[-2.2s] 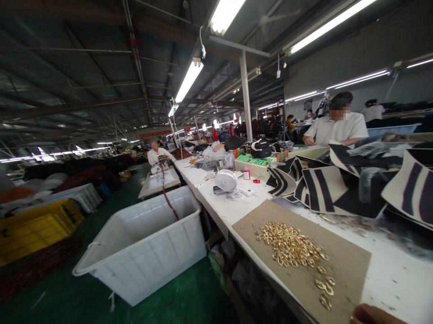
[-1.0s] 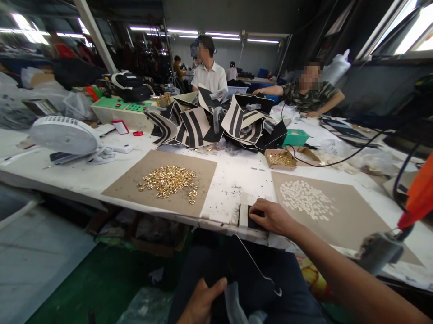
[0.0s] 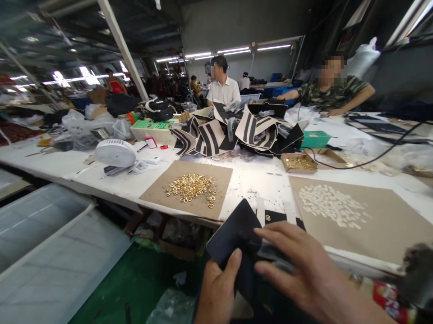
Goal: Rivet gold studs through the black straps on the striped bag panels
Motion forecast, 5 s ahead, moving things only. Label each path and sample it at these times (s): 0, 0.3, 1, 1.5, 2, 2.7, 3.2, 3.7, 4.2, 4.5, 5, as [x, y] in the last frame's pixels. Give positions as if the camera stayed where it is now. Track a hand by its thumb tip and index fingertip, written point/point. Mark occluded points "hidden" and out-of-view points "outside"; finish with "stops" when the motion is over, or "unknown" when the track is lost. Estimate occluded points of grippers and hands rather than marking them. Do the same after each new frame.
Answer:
beige bag panel with black straps: [247, 261] [293, 293] [278, 277] [280, 261] [278, 257] [277, 245] [276, 255] [277, 260] [278, 259] [277, 262] [277, 263]
small metal backing plate: hidden hidden hidden hidden hidden hidden hidden [315, 214] [295, 216] [281, 217] [271, 217]
left hand: [239, 251]/[239, 250] [285, 266]/[273, 239] [277, 245]/[273, 243] [267, 215]/[264, 218] [266, 214]/[265, 215] [272, 220]/[270, 208] [272, 223]/[270, 210] [273, 226]/[269, 213] stops
right hand: [261, 261]/[255, 232] [275, 253]/[261, 238] [285, 243]/[283, 245] [276, 210]/[272, 209] [275, 210]/[272, 209] [281, 207]/[281, 197] [315, 210]/[313, 212] [319, 215]/[317, 218] [318, 214]/[319, 217] [285, 218]/[284, 221] [277, 218]/[273, 219]

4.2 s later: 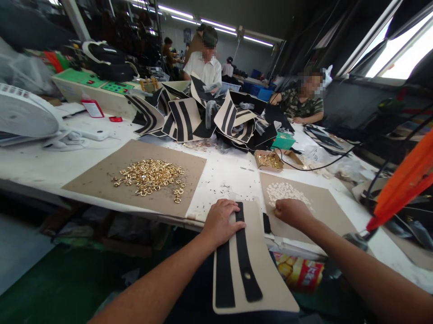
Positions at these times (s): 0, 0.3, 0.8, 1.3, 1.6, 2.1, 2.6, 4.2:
gray electric screwdriver on orange strap: [353, 245] [353, 245] [353, 245] [353, 245] [353, 245] [353, 245] [329, 216] [254, 190]
small metal backing plate: [263, 213] [252, 215] [242, 214] [239, 213] [240, 209] [241, 212] [241, 212] hidden
right hand: [281, 211]/[282, 214] [256, 217]/[255, 220] [248, 216]/[244, 217] [243, 213]/[243, 217] [245, 210]/[242, 210] [352, 261]/[374, 262] [314, 218]/[309, 217] [235, 197]/[241, 200]

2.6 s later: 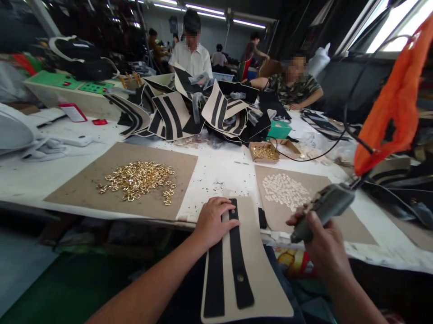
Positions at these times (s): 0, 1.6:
gray electric screwdriver on orange strap: [323, 210] [242, 187]
right hand: [308, 214]/[303, 212] [222, 197]/[230, 199]

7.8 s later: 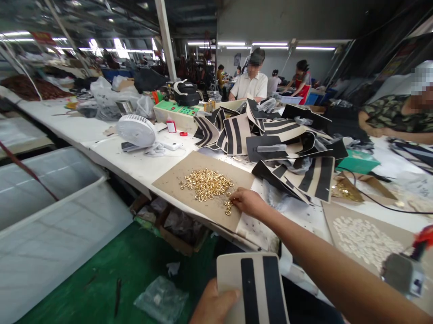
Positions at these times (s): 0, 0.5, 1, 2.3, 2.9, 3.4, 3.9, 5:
beige bag panel with black straps: [254, 302] [259, 308] [276, 321] outside outside [322, 316] [315, 306] [309, 293]
small gold stud fitting: [229, 200] [277, 204] [300, 242] [301, 241] [319, 247] hidden hidden hidden
left hand: [241, 290]/[245, 281] [248, 281]/[248, 275] [262, 289]/[260, 278] [276, 286]/[273, 275] [306, 296]/[300, 287] [306, 248]/[300, 237] [299, 240]/[297, 235] [297, 236]/[297, 230]
right hand: [235, 201]/[230, 202] [280, 208]/[275, 208] [303, 245]/[296, 245] [304, 246]/[302, 252] [337, 300]/[319, 293] [319, 246]/[319, 249] [314, 243]/[316, 246] [308, 241]/[315, 245]

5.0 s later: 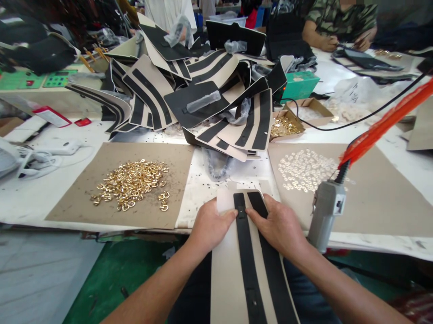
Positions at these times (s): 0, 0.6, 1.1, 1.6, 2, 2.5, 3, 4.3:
beige bag panel with black straps: [249, 268] [248, 273] [256, 272] [248, 259] [250, 272] [250, 282] [248, 284] [249, 280]
gray electric screwdriver on orange strap: [325, 214] [325, 214] [325, 214] [325, 214] [325, 214] [325, 214] [325, 214] [319, 195]
small metal backing plate: hidden hidden hidden hidden [359, 196] [239, 210] [237, 211] [239, 214]
left hand: [235, 211]/[237, 202] [234, 211]/[226, 183] [245, 214]/[241, 202] [244, 215]/[239, 202] [243, 218]/[240, 205] [246, 224]/[240, 208] [246, 224]/[240, 209] [247, 224]/[243, 212]
right hand: [249, 208]/[257, 208] [249, 208]/[254, 205] [304, 233]/[304, 211] [344, 196]/[338, 195] [362, 197]/[358, 201] [243, 214]/[241, 218] [241, 210]/[239, 214] [294, 212]/[294, 199]

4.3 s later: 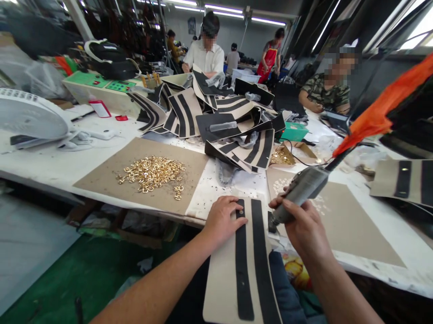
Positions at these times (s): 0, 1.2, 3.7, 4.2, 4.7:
beige bag panel with black straps: [242, 265] [241, 264] hidden [211, 274] [214, 277]
gray electric screwdriver on orange strap: [299, 193] [259, 185] hidden [356, 255] [356, 255]
small gold stud fitting: hidden hidden [176, 190] [210, 187] [240, 207]
right hand: [283, 200]/[284, 196] [236, 193]/[243, 195] [179, 191]/[177, 187] [210, 189]/[212, 190] [242, 212]/[241, 212]

